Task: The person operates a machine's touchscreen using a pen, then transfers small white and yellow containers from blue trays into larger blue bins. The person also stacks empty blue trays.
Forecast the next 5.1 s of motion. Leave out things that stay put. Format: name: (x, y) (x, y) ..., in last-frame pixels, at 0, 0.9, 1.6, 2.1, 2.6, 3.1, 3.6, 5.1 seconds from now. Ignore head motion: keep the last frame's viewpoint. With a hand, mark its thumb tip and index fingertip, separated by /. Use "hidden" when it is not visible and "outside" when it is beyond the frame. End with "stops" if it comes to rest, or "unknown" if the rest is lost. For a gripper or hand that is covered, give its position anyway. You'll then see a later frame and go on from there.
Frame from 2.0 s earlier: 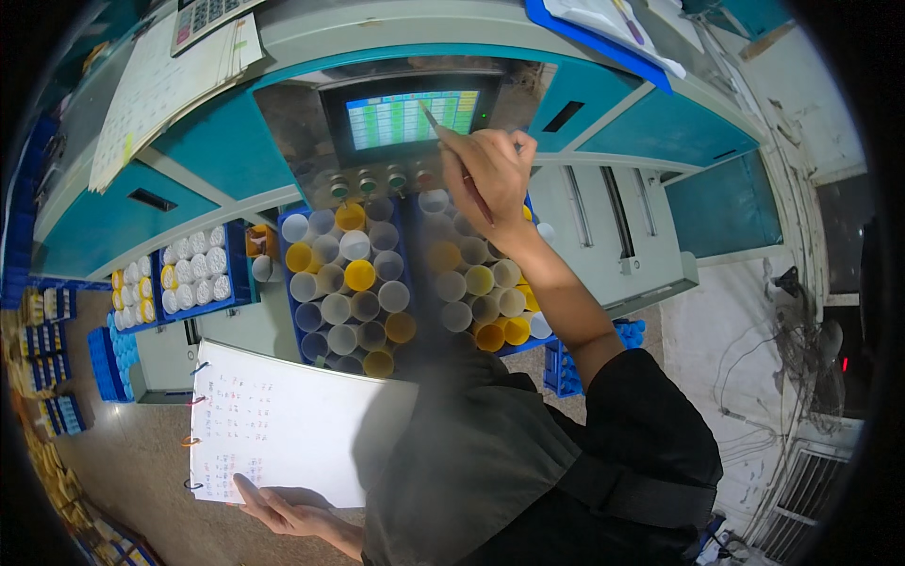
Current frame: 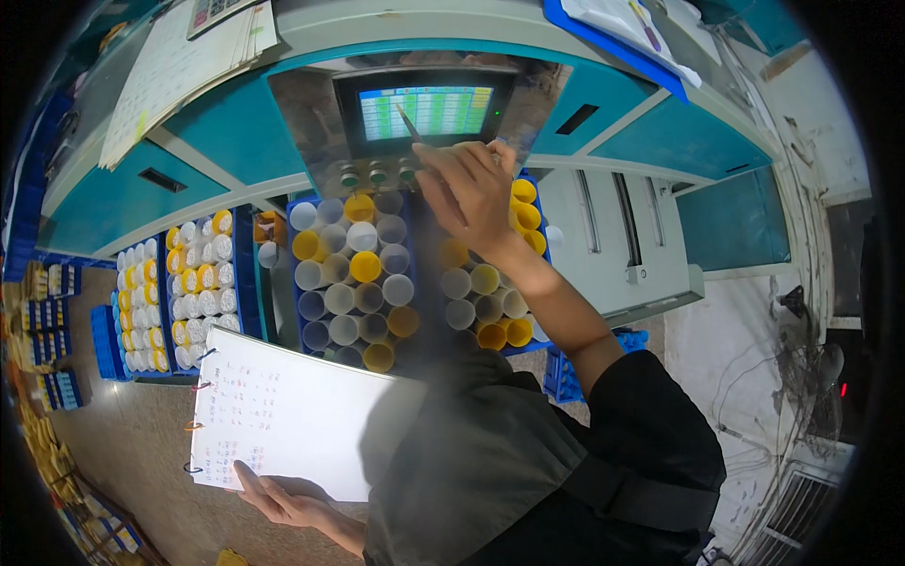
white ring-bound notebook: (293, 419) (279, 425) (279, 417) (280, 410) (276, 396) (276, 398) (280, 409) (277, 389)
dark red pen: (419, 140) (490, 209) (490, 189) (405, 148) (439, 177) (440, 187) (439, 190) (470, 176)
left hand: (258, 483)/(235, 467) (239, 482)/(218, 463) (241, 476)/(218, 459) (241, 472)/(220, 453) (257, 466)/(231, 451) (255, 468)/(234, 450) (247, 474)/(225, 458) (264, 454)/(244, 438)
right hand: (423, 178)/(422, 151) (492, 195)/(486, 178) (483, 181)/(480, 161) (417, 178)/(412, 155) (426, 174)/(413, 153) (428, 173)/(418, 155) (424, 170)/(417, 157) (450, 153)/(449, 139)

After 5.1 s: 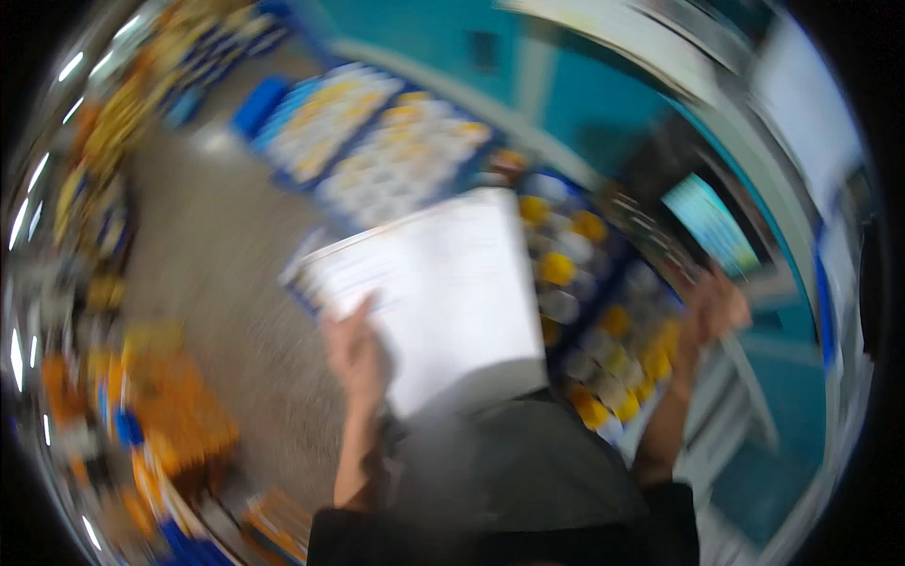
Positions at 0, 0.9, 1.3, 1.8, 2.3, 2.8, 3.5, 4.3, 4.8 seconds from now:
white ring-bound notebook: (436, 294) (430, 324) (434, 319) (419, 308) (421, 310) (422, 311) (441, 305) (440, 315) (443, 313)
dark red pen: (704, 300) (706, 309) (712, 311) (706, 303) (709, 296) (708, 305) (724, 309) stops
left hand: (368, 327)/(363, 299) (366, 335)/(372, 311) (367, 334)/(368, 306) (345, 332)/(341, 302) (339, 330)/(338, 298) (339, 329)/(339, 298) (367, 336)/(360, 304) (377, 331)/(376, 300) (378, 327)/(377, 298)
right hand: (708, 273)/(715, 264) (706, 294)/(712, 280) (712, 300)/(721, 284) (706, 293)/(717, 278) (708, 285)/(719, 272) (709, 294)/(719, 281) (722, 288)/(730, 273) stops

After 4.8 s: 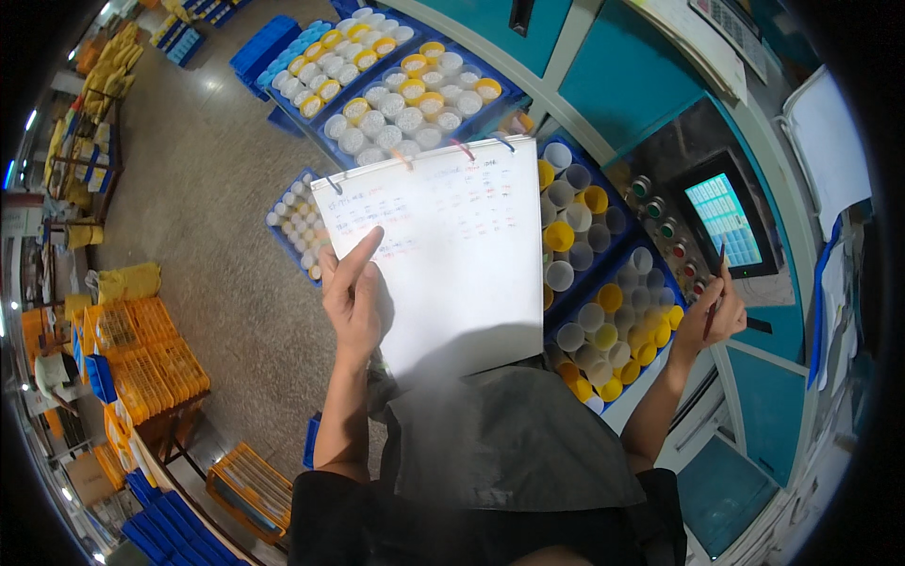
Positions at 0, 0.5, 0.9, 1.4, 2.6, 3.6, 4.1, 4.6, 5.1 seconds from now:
white ring-bound notebook: (443, 258) (428, 251) (423, 252) (422, 252) (446, 252) (426, 251) stops
dark red pen: (715, 293) (711, 297) (712, 294) (716, 304) (722, 289) (698, 264) (699, 269) (702, 276) (710, 285)
left hand: (373, 266)/(376, 235) (342, 263)/(336, 228) (337, 257)/(333, 222) (331, 257)/(333, 222) (371, 266)/(373, 235) (341, 263)/(334, 228) (337, 262)/(331, 226) stops
right hand: (720, 279)/(724, 267) (713, 284)/(724, 274) (713, 284)/(725, 275) (718, 292)/(729, 284) (724, 277)/(731, 265) (702, 251)/(710, 238) (698, 255)/(710, 244) (704, 260)/(715, 250) (712, 271)/(724, 262)

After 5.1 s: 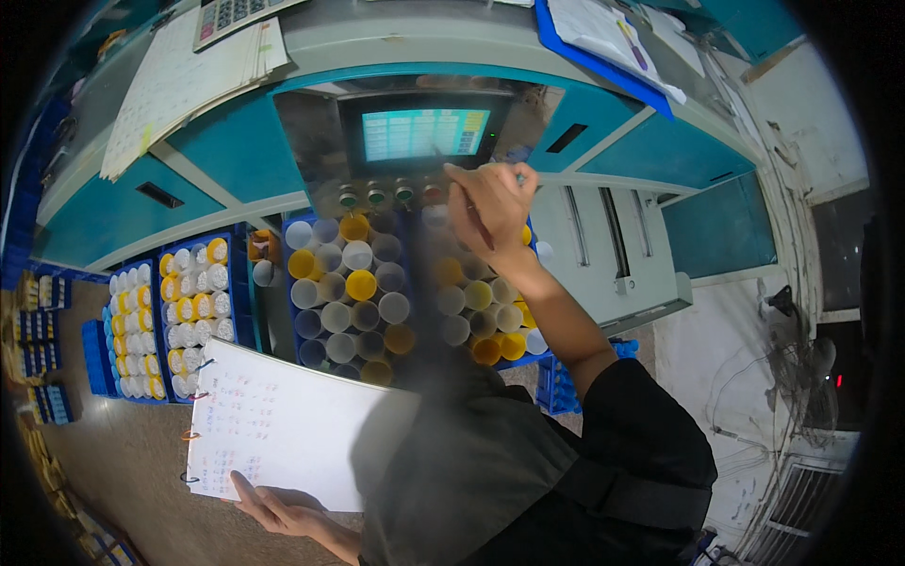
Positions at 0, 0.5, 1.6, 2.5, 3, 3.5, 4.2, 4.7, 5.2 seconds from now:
white ring-bound notebook: (290, 426) (292, 424) (291, 424) (286, 427) (291, 417) (279, 430) (276, 431) (269, 420) (276, 414)
dark red pen: (465, 200) (501, 190) (496, 181) (429, 263) (386, 317) (300, 458) (299, 456) (285, 462) (287, 456)
left hand: (255, 492)/(231, 475) (253, 490)/(231, 472) (255, 490)/(232, 473) (255, 492)/(231, 474) (272, 481)/(249, 466) (271, 479)/(249, 463) (266, 480)/(246, 463) (263, 491)/(243, 473) (264, 480)/(242, 462)
right hand: (456, 186)/(452, 169) (494, 180)/(492, 162) (487, 164)/(484, 150) (395, 232)/(377, 201) (368, 337)/(350, 311) (324, 471)/(279, 463) (313, 460)/(275, 457) (309, 471)/(282, 465) (311, 461)/(281, 455)

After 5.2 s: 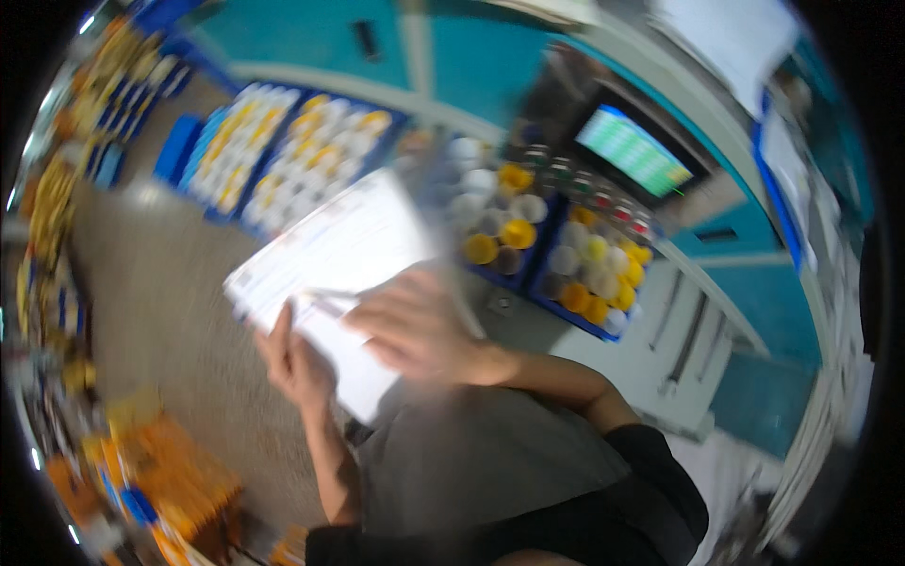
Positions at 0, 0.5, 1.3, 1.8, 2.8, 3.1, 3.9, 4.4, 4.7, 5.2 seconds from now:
white ring-bound notebook: (353, 286) (361, 297) (365, 301) (364, 305) (355, 291) (369, 295) (364, 300) stops
dark red pen: (353, 327) (378, 355) (376, 359) (376, 361) (351, 361) (363, 359) (386, 360) (388, 358) (387, 360) (375, 353)
left hand: (294, 336)/(286, 307) (310, 331)/(289, 303) (307, 328)/(254, 308) (308, 329)/(256, 309) (291, 333)/(243, 313) stops
right hand: (371, 347)/(350, 323) (385, 368)/(357, 346) (386, 367)/(354, 349) (390, 363)/(356, 352) (363, 375)/(344, 356) (379, 374)/(354, 353) (392, 362)/(365, 347) (394, 359)/(365, 344) (388, 360)/(360, 344) (370, 349)/(345, 335)

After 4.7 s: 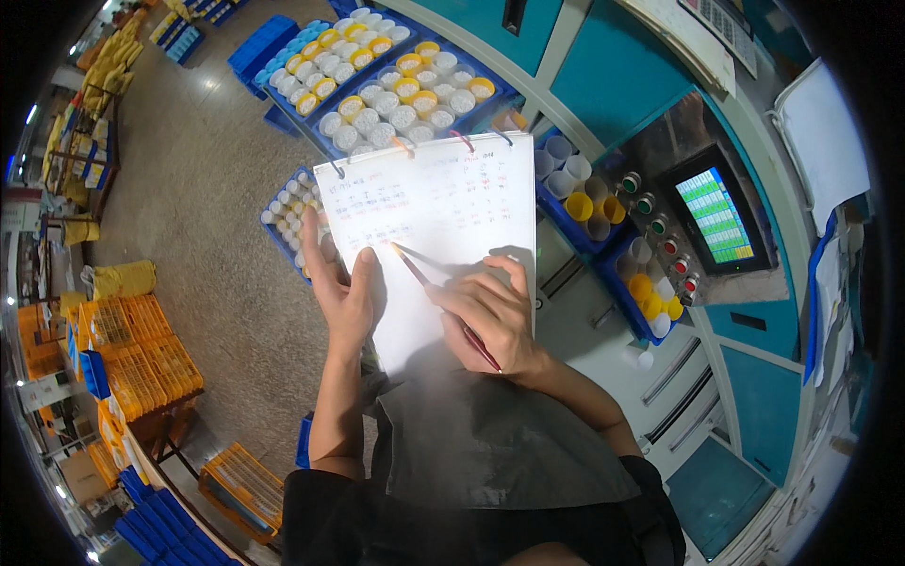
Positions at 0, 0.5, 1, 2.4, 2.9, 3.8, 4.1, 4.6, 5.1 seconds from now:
white ring-bound notebook: (434, 248) (428, 245) (429, 240) (475, 230) (523, 253) outside outside outside outside
dark red pen: (447, 308) (442, 296) (449, 316) (750, 328) (829, 322) (823, 322) (832, 353) (834, 339) hidden
left hand: (369, 250)/(314, 210) (362, 251)/(308, 214) (364, 249)/(306, 212) (335, 249)/(298, 216) (361, 256)/(338, 225) outside outside (647, 209)/(659, 197) (618, 386)/(655, 348)
right hand: (445, 309)/(430, 281) (436, 291)/(421, 266) (449, 308)/(431, 290) (755, 300)/(774, 294) (810, 303)/(820, 304) (811, 304)/(819, 306) (824, 325)/(831, 333) (825, 317)/(827, 327) (850, 307)/(860, 317)

